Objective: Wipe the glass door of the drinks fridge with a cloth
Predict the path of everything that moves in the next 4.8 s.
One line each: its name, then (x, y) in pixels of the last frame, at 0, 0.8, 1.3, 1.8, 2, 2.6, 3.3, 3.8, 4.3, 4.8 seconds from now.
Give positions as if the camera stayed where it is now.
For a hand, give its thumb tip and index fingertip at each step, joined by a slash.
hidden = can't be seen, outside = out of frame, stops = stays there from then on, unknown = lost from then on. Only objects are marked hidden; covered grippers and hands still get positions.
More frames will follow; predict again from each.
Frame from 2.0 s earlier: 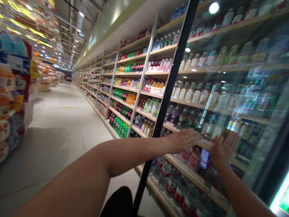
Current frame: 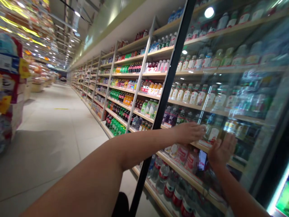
small crumpled whitish cloth: (201, 130) (191, 123) (191, 142) (174, 147) (172, 144) (207, 131) (221, 115) (233, 101) (226, 136) (232, 141)
left hand: (197, 138)/(202, 137) (185, 135)/(194, 129) (188, 148)/(195, 140) (191, 122)/(198, 106) (194, 112)/(197, 97) stops
right hand: (218, 140)/(230, 133) (216, 144)/(229, 136) (189, 148)/(197, 135) (175, 153)/(178, 141) (176, 153)/(170, 144) (205, 136)/(205, 127) (224, 118)/(222, 111) (233, 103)/(232, 98) (229, 139)/(226, 132) (235, 143)/(232, 137)

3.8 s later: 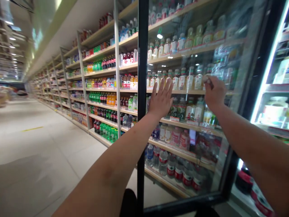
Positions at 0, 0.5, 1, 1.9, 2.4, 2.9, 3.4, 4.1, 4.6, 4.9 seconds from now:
small crumpled whitish cloth: (206, 80) (205, 112) (210, 116) (197, 93) (186, 108) (175, 115) (179, 121) (178, 122) (183, 116) (176, 122)
left hand: (173, 99)/(174, 83) (173, 98)/(175, 82) (174, 98)/(175, 82) (167, 119)/(168, 106) (164, 127)/(166, 116) stops
right hand: (207, 81)/(205, 78) (208, 115)/(205, 109) (213, 117)/(210, 112) (196, 98)/(194, 91) (187, 115)/(183, 107) (179, 120)/(174, 113) (181, 126)/(176, 119) (181, 127)/(176, 120) (184, 122)/(180, 115) (180, 126)/(175, 119)

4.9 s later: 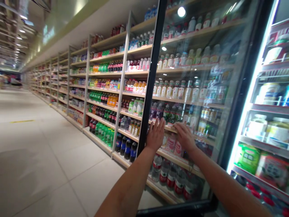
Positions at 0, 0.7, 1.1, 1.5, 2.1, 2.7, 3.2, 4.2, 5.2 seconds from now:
small crumpled whitish cloth: (174, 127) (178, 124) (179, 116) (187, 124) (183, 130) (185, 119) (183, 114) (188, 129) (210, 123)
right hand: (177, 131)/(173, 124) (180, 127)/(178, 119) (182, 123)/(178, 115) (189, 131)/(186, 122) (187, 138)/(183, 130) (187, 123)/(187, 114) (187, 119)/(182, 113) (189, 135)/(187, 127) unknown

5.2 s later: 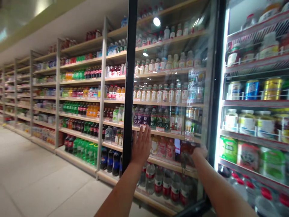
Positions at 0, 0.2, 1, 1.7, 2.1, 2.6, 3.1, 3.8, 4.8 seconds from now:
small crumpled whitish cloth: (195, 123) (199, 121) (195, 121) (188, 126) (156, 149) (190, 124) (178, 148) (158, 133) (151, 131)
left hand: (150, 140)/(150, 128) (149, 140)/(150, 129) (149, 141)/(150, 129) (149, 141)/(150, 129) (150, 140)/(151, 129) (149, 140)/(150, 129) (149, 140)/(150, 129) (153, 143)/(156, 133) (153, 143)/(155, 135)

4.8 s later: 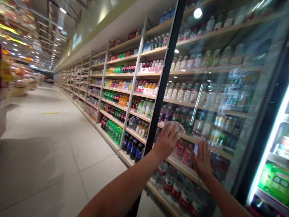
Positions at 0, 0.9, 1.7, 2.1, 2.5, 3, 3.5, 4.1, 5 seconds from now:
small crumpled whitish cloth: (175, 128) (181, 160) (180, 158) (181, 122) (181, 139) (181, 139) (184, 138) (200, 120) (199, 109)
left hand: (176, 140)/(179, 132) (185, 168)/(188, 163) (179, 163)/(183, 160) (179, 134)/(184, 129) (175, 146)/(184, 142) (169, 147)/(178, 136) (174, 139)/(174, 126) stops
right hand: (193, 153)/(201, 143) (193, 152)/(201, 142) (194, 152)/(197, 141) (193, 153)/(199, 142) (193, 154)/(196, 141) (173, 149)/(171, 141) (188, 139)/(184, 132) (202, 126)/(202, 117) (197, 115)/(197, 106)

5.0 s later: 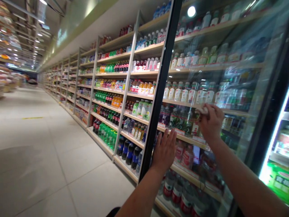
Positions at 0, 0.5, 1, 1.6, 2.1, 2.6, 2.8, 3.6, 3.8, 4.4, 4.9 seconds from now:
small crumpled whitish cloth: (203, 110) (216, 123) (209, 128) (200, 134) (185, 130) (184, 127) (210, 123) (212, 136) (212, 139) (188, 149) (187, 142)
right hand: (201, 117)/(201, 108) (212, 126)/(215, 118) unknown

